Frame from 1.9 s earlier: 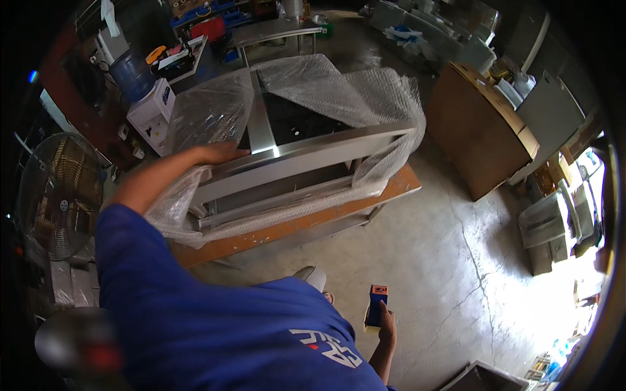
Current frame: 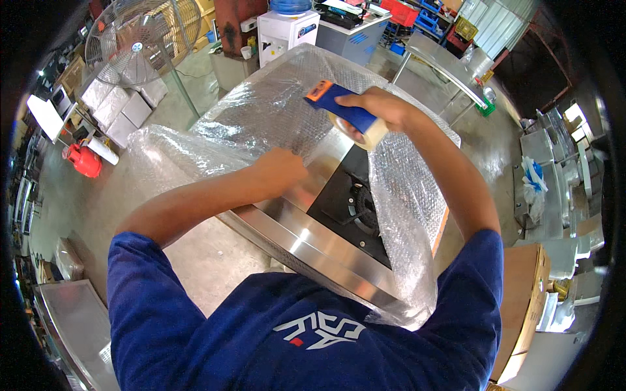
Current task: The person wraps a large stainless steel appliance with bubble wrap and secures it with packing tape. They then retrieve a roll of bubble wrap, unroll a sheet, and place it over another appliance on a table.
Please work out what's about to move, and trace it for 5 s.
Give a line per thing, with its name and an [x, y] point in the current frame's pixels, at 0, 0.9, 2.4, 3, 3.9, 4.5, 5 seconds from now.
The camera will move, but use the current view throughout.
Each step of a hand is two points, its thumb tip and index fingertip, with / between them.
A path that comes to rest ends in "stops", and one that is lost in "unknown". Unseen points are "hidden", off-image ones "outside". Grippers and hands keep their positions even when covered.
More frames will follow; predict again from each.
blue and orange tape dispenser: [347, 114] [296, 119] [379, 122] [369, 124] [360, 108] [378, 136] [358, 151]
bubble wrap sheet: [303, 122] [258, 110] [261, 103] [261, 103] [261, 103] [299, 102] [311, 105]
left hand: [284, 179]/[286, 177] [299, 175]/[297, 174] [305, 79]/[315, 100] [320, 107]/[330, 116] [310, 79]/[314, 85] [254, 74]/[244, 78] [259, 99]/[255, 80]
right hand: [338, 100]/[345, 118] [272, 112]/[281, 120] [421, 99]/[387, 90] [414, 119]/[388, 90] [382, 143]/[382, 99] [393, 153]/[389, 126] [365, 163]/[362, 143]

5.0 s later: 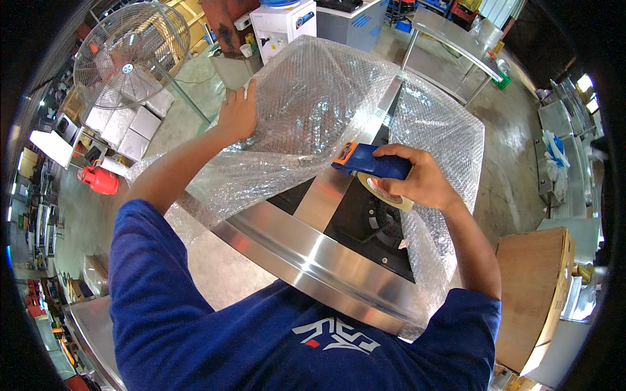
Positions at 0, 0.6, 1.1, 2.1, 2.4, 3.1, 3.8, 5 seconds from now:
blue and orange tape dispenser: [375, 170] [364, 173] [363, 162] [386, 169] [423, 195] [467, 260] [479, 276] [439, 306]
bubble wrap sheet: [318, 117] [342, 134] [342, 134] [370, 141] [381, 152] [397, 194] [383, 169] [383, 169]
left hand: [262, 112]/[254, 91] [296, 147]/[287, 121] [405, 245]/[450, 226] [350, 224]/[359, 222] [347, 223]/[355, 220] [355, 226]/[361, 223] unknown
right hand: [384, 184]/[378, 159] [363, 170]/[358, 150] [340, 147]/[347, 143] [394, 173]/[383, 148] [436, 203]/[423, 180] [473, 286]/[472, 263] [486, 292]/[480, 271] [433, 319]/[440, 305]

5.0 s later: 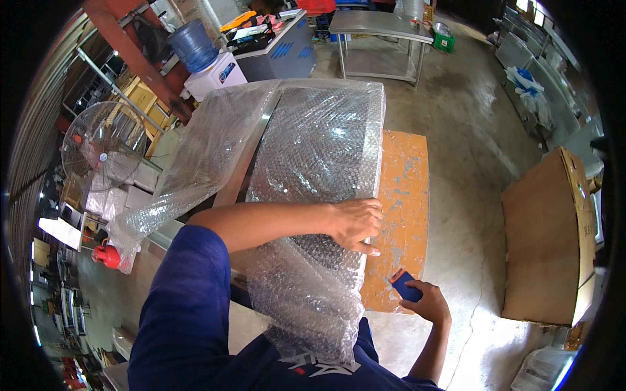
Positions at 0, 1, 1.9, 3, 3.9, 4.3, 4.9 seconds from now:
blue and orange tape dispenser: [406, 287] [391, 318] [434, 349] [489, 192] [445, 71] [433, 48] [419, 17]
left hand: [373, 256]/[365, 234] [175, 276]/[160, 269] [305, 327]/[300, 326] [441, 213]/[432, 215] [418, 117]/[410, 124] [406, 69]/[400, 76] [418, 28]/[419, 33]
right hand: [402, 304]/[409, 286] [401, 310]/[403, 302] [425, 346]/[426, 337] [484, 205]/[481, 198] [446, 75]/[444, 78] [436, 57]/[434, 58] [425, 28]/[424, 25]

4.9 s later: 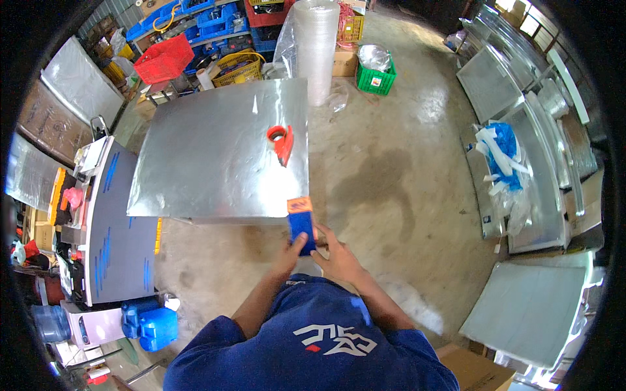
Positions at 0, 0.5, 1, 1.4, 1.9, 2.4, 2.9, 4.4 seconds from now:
blue and orange tape dispenser: [301, 227] [244, 171] [254, 174] stops
large bubble wrap roll: [316, 51] [316, 51] [316, 51] [315, 46] [328, 58] [351, 65] [355, 139] [302, 294]
left hand: [301, 233]/[308, 235] [250, 184]/[236, 192] [255, 213]/[252, 230] [336, 197]/[338, 209] [406, 189]/[407, 196] [428, 194]/[428, 198] [392, 170]/[373, 181] outside
right hand: [316, 255]/[321, 226] [387, 149]/[386, 146] [355, 55]/[354, 59] [319, 13]/[318, 10] [333, 46]/[332, 42] [362, 57]/[360, 53] [396, 143]/[377, 136] [277, 297]/[283, 271]

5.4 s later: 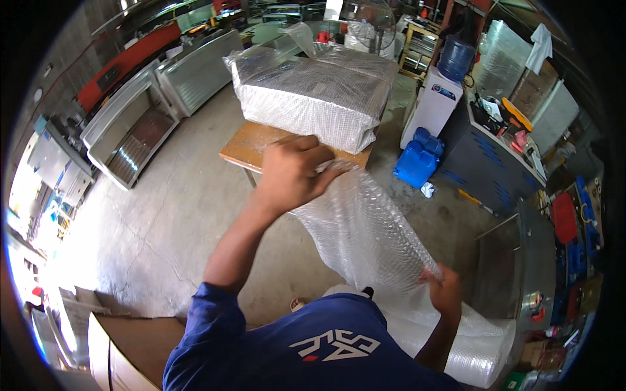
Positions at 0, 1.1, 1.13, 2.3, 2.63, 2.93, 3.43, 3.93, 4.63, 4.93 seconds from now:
large bubble wrap roll: [460, 342] [287, 125] [284, 129] [217, 97] [229, 110] [220, 94] [277, 144] [302, 159] [344, 187] [353, 188]
left hand: [342, 171]/[332, 160] [200, 96]/[194, 95] [203, 100]/[198, 98] [222, 104]/[226, 106] [239, 109]/[243, 112] [224, 108]/[231, 108] [257, 113]/[259, 115] [244, 119]/[247, 121] [195, 58]/[199, 56] [328, 92]/[330, 93]
right hand: [427, 274]/[429, 261] [344, 96]/[348, 98] [342, 95]/[346, 98] [294, 23]/[311, 26] [302, 7]/[314, 11] outside/[310, 2] [335, 79]/[342, 79] [348, 107]/[352, 110] [331, 102]/[346, 111] [332, 100]/[343, 105]

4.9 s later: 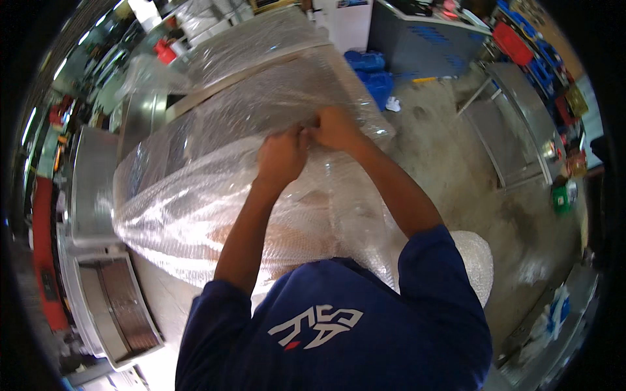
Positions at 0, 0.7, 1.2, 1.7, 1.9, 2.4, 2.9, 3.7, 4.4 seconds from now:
large bubble wrap roll: [469, 266] [463, 259] [467, 220] [445, 168] [448, 170] [457, 173] [478, 189] [508, 274] [520, 263]
left hand: [301, 137]/[296, 130] [281, 143]/[277, 128] [267, 141]/[266, 126] [264, 145]/[265, 127] [266, 146]/[265, 128] [269, 146]/[267, 127] [272, 140]/[274, 132] [384, 352]/[378, 351] [467, 287]/[465, 280]
right hand: [301, 133]/[316, 126] [396, 201]/[393, 198] [385, 142]/[384, 146] [368, 159]/[369, 160] [368, 155]/[376, 158] [378, 157]/[373, 157] [402, 150]/[400, 149] [463, 216]/[460, 211] [468, 277]/[465, 276]

